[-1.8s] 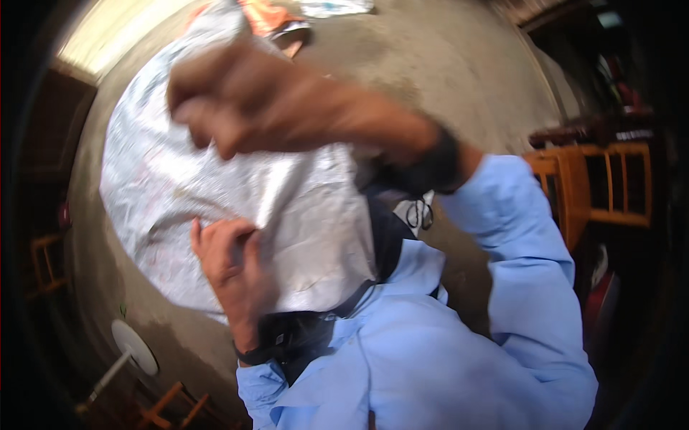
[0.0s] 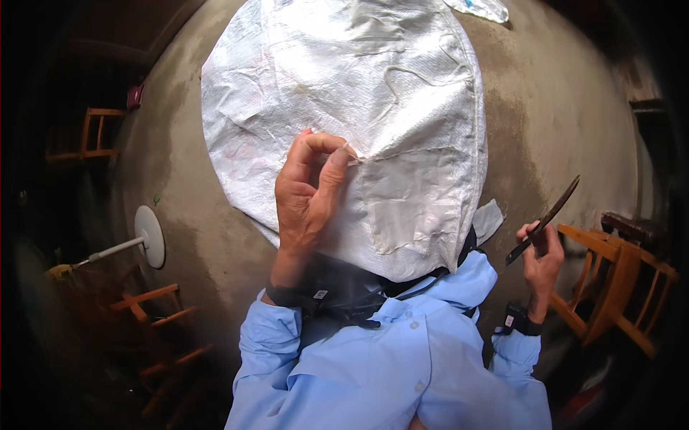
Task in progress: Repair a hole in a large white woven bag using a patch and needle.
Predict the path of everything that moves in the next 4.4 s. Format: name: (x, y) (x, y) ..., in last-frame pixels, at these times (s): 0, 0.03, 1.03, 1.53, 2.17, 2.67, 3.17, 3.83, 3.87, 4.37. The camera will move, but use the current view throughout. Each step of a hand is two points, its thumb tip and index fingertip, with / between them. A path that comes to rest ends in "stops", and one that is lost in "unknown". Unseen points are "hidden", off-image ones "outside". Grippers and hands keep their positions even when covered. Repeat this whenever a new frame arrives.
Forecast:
large white woven bag: (344, 124) (344, 123) (337, 117) (336, 117) (334, 113) (332, 115) (338, 103) (341, 101) (345, 100) (322, 106)
black-handled metal scissors: (541, 224) (540, 221) (409, 228) (405, 230) (401, 232) (402, 229) (490, 258) (507, 208) stops
needle with white thread: (415, 75) (415, 75) (415, 75) (415, 75) (415, 75) (415, 75) (415, 75) (415, 75) (415, 75) (395, 84)
left hand: (345, 155)/(345, 151) (346, 155)/(346, 151) (351, 163)/(347, 157) (354, 165)/(350, 159) (352, 166)/(346, 162) (349, 167)/(344, 162) (341, 166)/(338, 164) (361, 184)/(353, 181) (360, 186)/(352, 182) (364, 198)/(364, 191)
right hand: (527, 237)/(529, 226) (527, 241)/(527, 227) (447, 252)/(410, 290) (446, 247)/(404, 291) (438, 243)/(398, 292) (433, 236)/(393, 284) (515, 269)/(475, 277) (521, 178)/(523, 176) (521, 161)/(521, 157) (411, 114)/(420, 113)

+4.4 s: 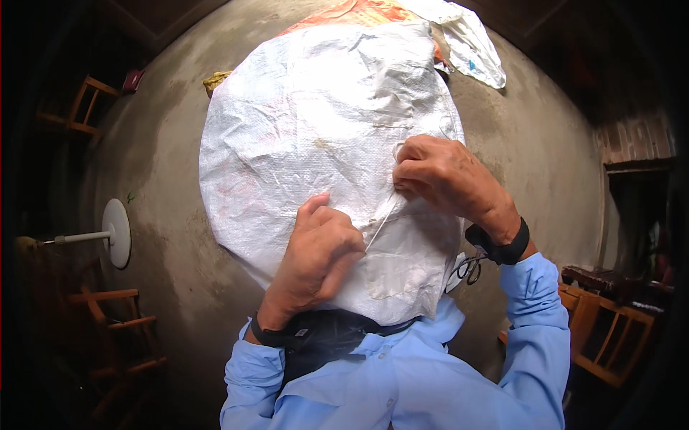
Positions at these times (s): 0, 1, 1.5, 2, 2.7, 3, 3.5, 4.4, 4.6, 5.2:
large white woven bag: (328, 163) (365, 222) (369, 222) (369, 230) (371, 246) (374, 245) (366, 231) (378, 251) stops
needle with white thread: (397, 153) (439, 166) (441, 157) hidden hidden hidden hidden hidden hidden hidden
left hand: (353, 254)/(357, 250) (346, 310)/(335, 263) (314, 297)/(340, 274) (309, 287)/(345, 263) (248, 283)/(266, 252) (237, 280)/(252, 248) (281, 319)/(272, 302) (366, 337)/(365, 293) (377, 342)/(364, 293) (379, 346)/(370, 308)
right hand: (406, 184)/(414, 184) (462, 176)/(458, 171) (466, 170)/(461, 166) (475, 185)/(464, 181) (483, 199)/(475, 190) (487, 203)/(478, 195) (490, 211)/(483, 199) stops

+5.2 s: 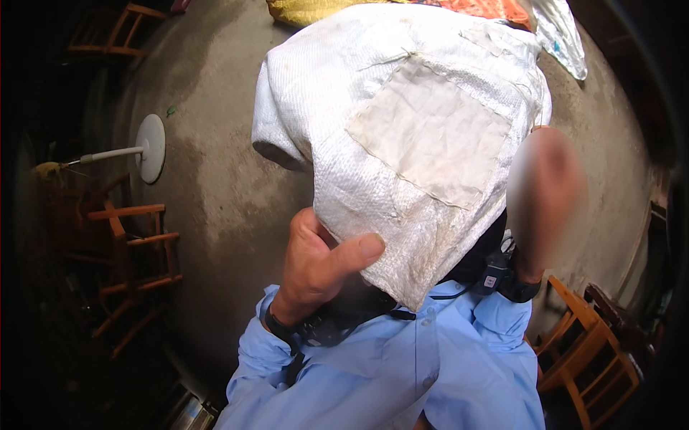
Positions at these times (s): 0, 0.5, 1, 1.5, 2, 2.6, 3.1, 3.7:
large white woven bag: (404, 134) (404, 139) (406, 127) (420, 93) (435, 72) (451, 136) (447, 111) (484, 117)
needle with white thread: hidden hidden hidden hidden hidden (474, 208) (471, 160) (533, 205)
left hand: (378, 241)/(381, 195) (376, 235)/(387, 193) (375, 223)/(382, 175) (381, 168)/(377, 143) (370, 146)/(373, 132) (335, 166)/(347, 147) (312, 141)/(343, 136) (368, 126)/(369, 105)
right hand: (540, 135)/(535, 127) (542, 134)/(536, 126) (539, 137)/(534, 129) (528, 147)/(524, 140) (512, 152)/(508, 145) (530, 260)/(520, 257) (455, 199)/(455, 190) (608, 214)/(605, 210)

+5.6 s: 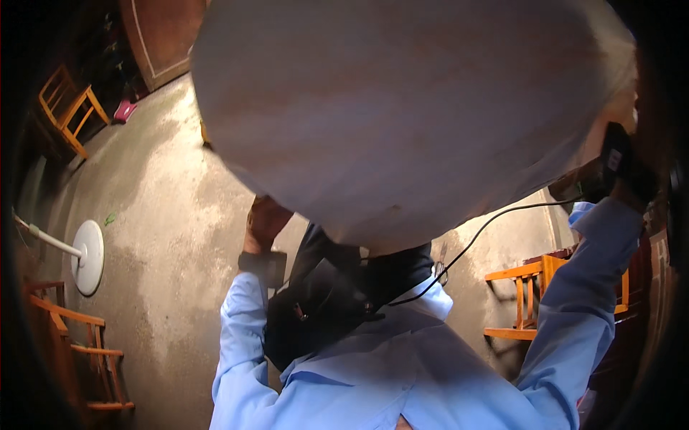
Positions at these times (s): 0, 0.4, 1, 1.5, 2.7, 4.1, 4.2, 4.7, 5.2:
large white woven bag: (409, 116) (411, 158) (383, 202) (382, 198) (379, 188) (314, 184) (315, 179) (315, 167) (313, 167)
needle with white thread: hidden hidden (509, 179) hidden (491, 211) (469, 294) (464, 298) (537, 307) (528, 302)
left hand: (275, 195)/(283, 175) (282, 142)/(289, 135) (301, 143)/(312, 145) (300, 145)/(311, 149) (295, 124)/(309, 125) (220, 218)/(218, 198) (218, 219)/(216, 201) (218, 213)/(222, 200) (228, 226)/(235, 213)

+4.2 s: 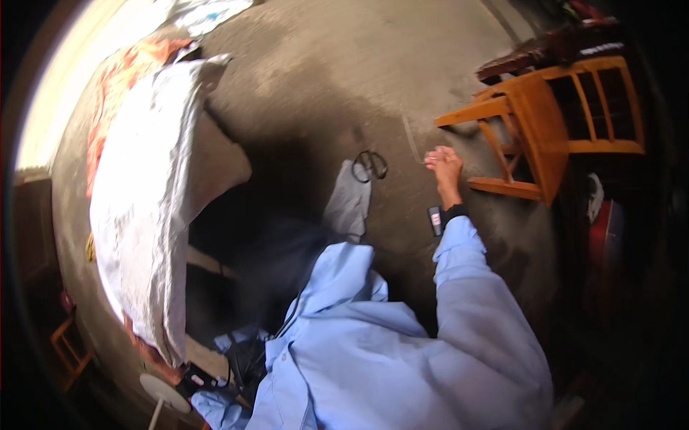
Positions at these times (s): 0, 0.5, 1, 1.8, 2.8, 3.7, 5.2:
large white woven bag: (154, 199) (141, 195) (127, 216) (141, 213) (146, 222) (114, 225) (90, 258)
needle with white thread: (413, 145) (511, 117) (498, 115) (467, 113) stops
white fabric patch: (349, 201) (349, 201) (349, 201) (327, 192) (276, 142) (131, 74) (101, 299)
left hand: (133, 326)/(124, 311) (130, 322)/(126, 303) (137, 331)/(134, 310) (145, 324)/(145, 307) (156, 341)/(146, 314) (111, 289)/(97, 272) (166, 317)/(132, 297)
right hand: (435, 150)/(435, 146) (538, 119)/(541, 118) (340, 207)/(350, 210) (332, 208)/(340, 198) (305, 130)/(302, 131) (152, 92)/(182, 27) (180, 270)/(158, 228)

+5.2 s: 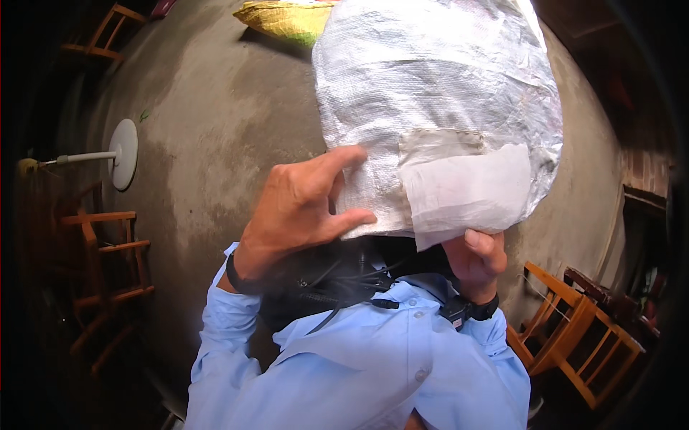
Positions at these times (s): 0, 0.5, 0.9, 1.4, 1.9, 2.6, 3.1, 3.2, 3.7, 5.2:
white fabric patch: (468, 193) (454, 212) (446, 196) (431, 199) (393, 238) (388, 239) (388, 239) (388, 239) (387, 238) (450, 183)
left hand: (370, 213)/(365, 158) (379, 230)/(376, 210) (407, 205)/(407, 174) (386, 205)/(387, 167) (367, 229)/(366, 215) (357, 215)/(354, 216) (356, 214)/(354, 215) (357, 214)/(355, 215) (355, 213)/(354, 214) (458, 140)/(456, 139)
right hand: (472, 238)/(465, 176) (441, 261)/(443, 211) (422, 249)/(424, 204) (456, 242)/(460, 227) (403, 220)/(409, 213) (401, 214)/(410, 210) (411, 205)/(410, 201) (408, 202)/(409, 199) (407, 200)/(408, 199) (474, 146)/(469, 150)

